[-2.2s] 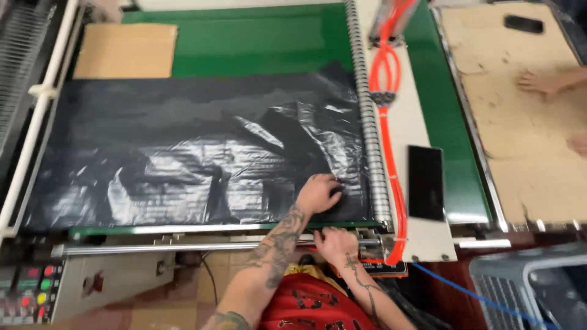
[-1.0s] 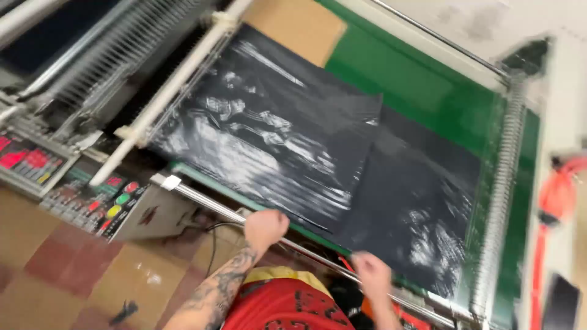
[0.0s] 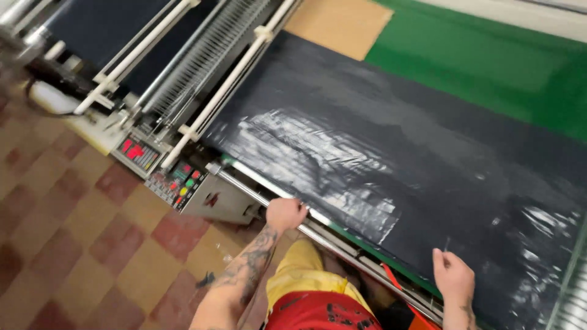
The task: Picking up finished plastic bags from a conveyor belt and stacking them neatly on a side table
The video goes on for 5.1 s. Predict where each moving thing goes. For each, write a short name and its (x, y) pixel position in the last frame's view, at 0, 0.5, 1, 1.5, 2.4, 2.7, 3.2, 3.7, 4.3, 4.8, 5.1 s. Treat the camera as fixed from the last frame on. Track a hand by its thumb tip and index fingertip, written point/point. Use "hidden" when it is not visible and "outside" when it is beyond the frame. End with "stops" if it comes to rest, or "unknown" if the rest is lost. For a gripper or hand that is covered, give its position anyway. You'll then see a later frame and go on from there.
black plastic bag: hidden hidden hidden hidden hidden (258, 95) (330, 129) (376, 169) stops
right hand: (438, 252)/(440, 268) (435, 249)/(438, 267) (435, 255)/(445, 277) (434, 254)/(445, 274) (432, 253)/(441, 272) (400, 247)/(409, 263) (349, 179)/(371, 167) (415, 291)/(422, 297) (428, 290)/(428, 301) (373, 263)/(375, 265) (336, 236)/(336, 234)

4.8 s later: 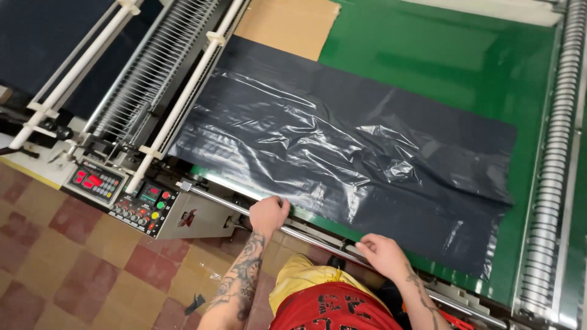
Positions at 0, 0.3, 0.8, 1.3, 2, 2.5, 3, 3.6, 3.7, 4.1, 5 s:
black plastic bag: hidden hidden (290, 122) (338, 142) (338, 142) (338, 142) hidden hidden hidden hidden hidden
black plastic bag: hidden hidden hidden hidden hidden (282, 119) (334, 143) (345, 147) (345, 147) (345, 147) hidden
left hand: (285, 200)/(278, 216) (285, 201)/(280, 211) (282, 201)/(277, 210) (278, 199)/(274, 210) (276, 198)/(272, 208) (275, 198)/(269, 208) (269, 198)/(265, 212) (271, 199)/(267, 211) (273, 200)/(268, 212) (272, 198)/(268, 211) (275, 198)/(272, 210)
right hand: (358, 245)/(360, 247) (319, 225)/(319, 223) (315, 177)/(318, 161) (462, 232)/(473, 231) (317, 229)/(313, 218) (302, 213)/(308, 182) (444, 243)/(459, 237) (309, 272)/(306, 263) (303, 278)/(300, 267) (303, 259)/(297, 239) (339, 251)/(349, 238)

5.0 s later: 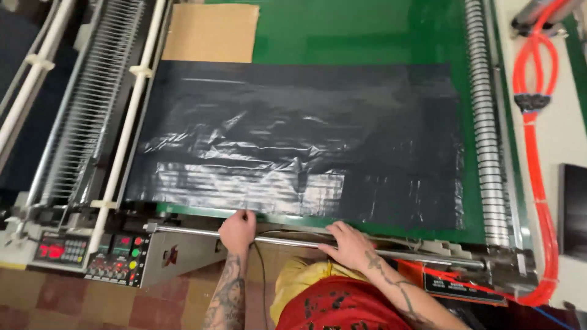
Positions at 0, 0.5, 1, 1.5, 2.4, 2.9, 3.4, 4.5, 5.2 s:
black plastic bag: hidden (151, 129) (275, 137) (296, 142) (296, 142) hidden hidden hidden hidden
black plastic bag: hidden hidden hidden hidden (194, 138) (292, 145) (300, 159) hidden hidden
black plastic bag: hidden hidden hidden hidden hidden hidden hidden (295, 146) (306, 151)
left hand: (247, 213)/(248, 225) (247, 212)/(245, 227) (246, 212)/(246, 226) (248, 213)/(248, 223) (246, 213)/(243, 227) (249, 215)/(238, 208) (256, 209)/(241, 206) (379, 190)/(371, 178) (215, 223)/(216, 226)
right hand: (319, 247)/(327, 231) (303, 244)/(301, 227) (294, 202)/(297, 178) (404, 201)/(404, 203) (312, 230)/(300, 228) (403, 166)/(405, 164) (375, 216)/(382, 208) (367, 239)/(376, 246) (368, 243)/(372, 244)

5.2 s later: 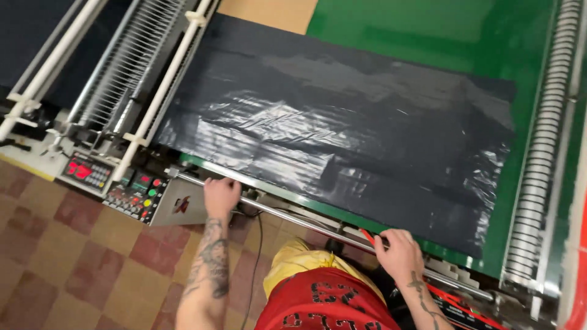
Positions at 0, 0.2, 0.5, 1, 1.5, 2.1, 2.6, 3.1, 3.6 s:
black plastic bag: hidden hidden (217, 85) (333, 122) (364, 128) (364, 128) hidden hidden hidden
black plastic bag: hidden hidden hidden hidden hidden (197, 78) (327, 123) (346, 134) (346, 134)
left hand: (235, 181)/(235, 185) (234, 175)/(237, 190) (221, 172)/(218, 165) (424, 171)/(423, 173) (265, 178)/(259, 186) (244, 180)/(242, 197) (350, 155)/(344, 140) (294, 174)/(289, 177) (235, 179)/(231, 191)
right hand: (378, 239)/(381, 242) (372, 238)/(381, 229) (354, 254)/(376, 232) (355, 255)/(372, 239) (359, 256)/(373, 235) (358, 255)/(372, 234) (358, 256)/(370, 235) (364, 255)/(377, 230) (361, 253)/(380, 232)

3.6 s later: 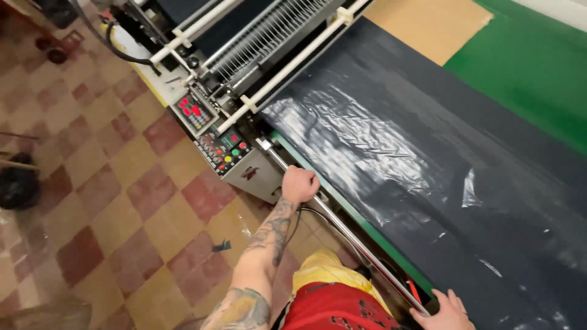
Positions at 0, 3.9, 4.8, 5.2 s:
black plastic bag: hidden hidden (417, 151) (473, 192)
left hand: (314, 176)/(306, 185) (318, 172)/(310, 179) (501, 206)/(492, 208) (485, 235)/(481, 230)
right hand: (406, 303)/(432, 291) (390, 285)/(397, 300) outside outside

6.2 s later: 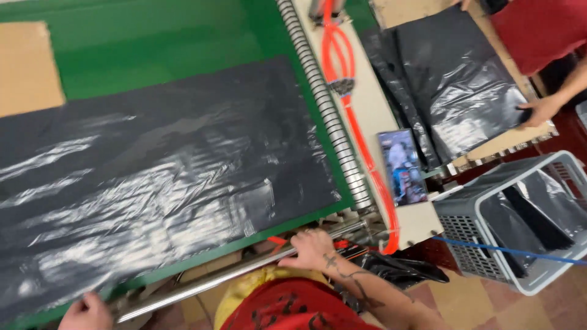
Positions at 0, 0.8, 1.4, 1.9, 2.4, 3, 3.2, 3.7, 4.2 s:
black plastic bag: hidden (22, 249) (101, 210) (123, 207) (123, 207) hidden hidden hidden hidden
black plastic bag: hidden hidden hidden hidden outside (101, 211) (109, 220) stops
right hand: (280, 262)/(303, 248) (216, 283)/(212, 272) (294, 224)/(299, 223) (288, 225)/(298, 239) (175, 283)/(175, 272) (286, 212)/(293, 212) (292, 230)/(302, 241) (286, 233)/(296, 244) (173, 295)/(172, 276)

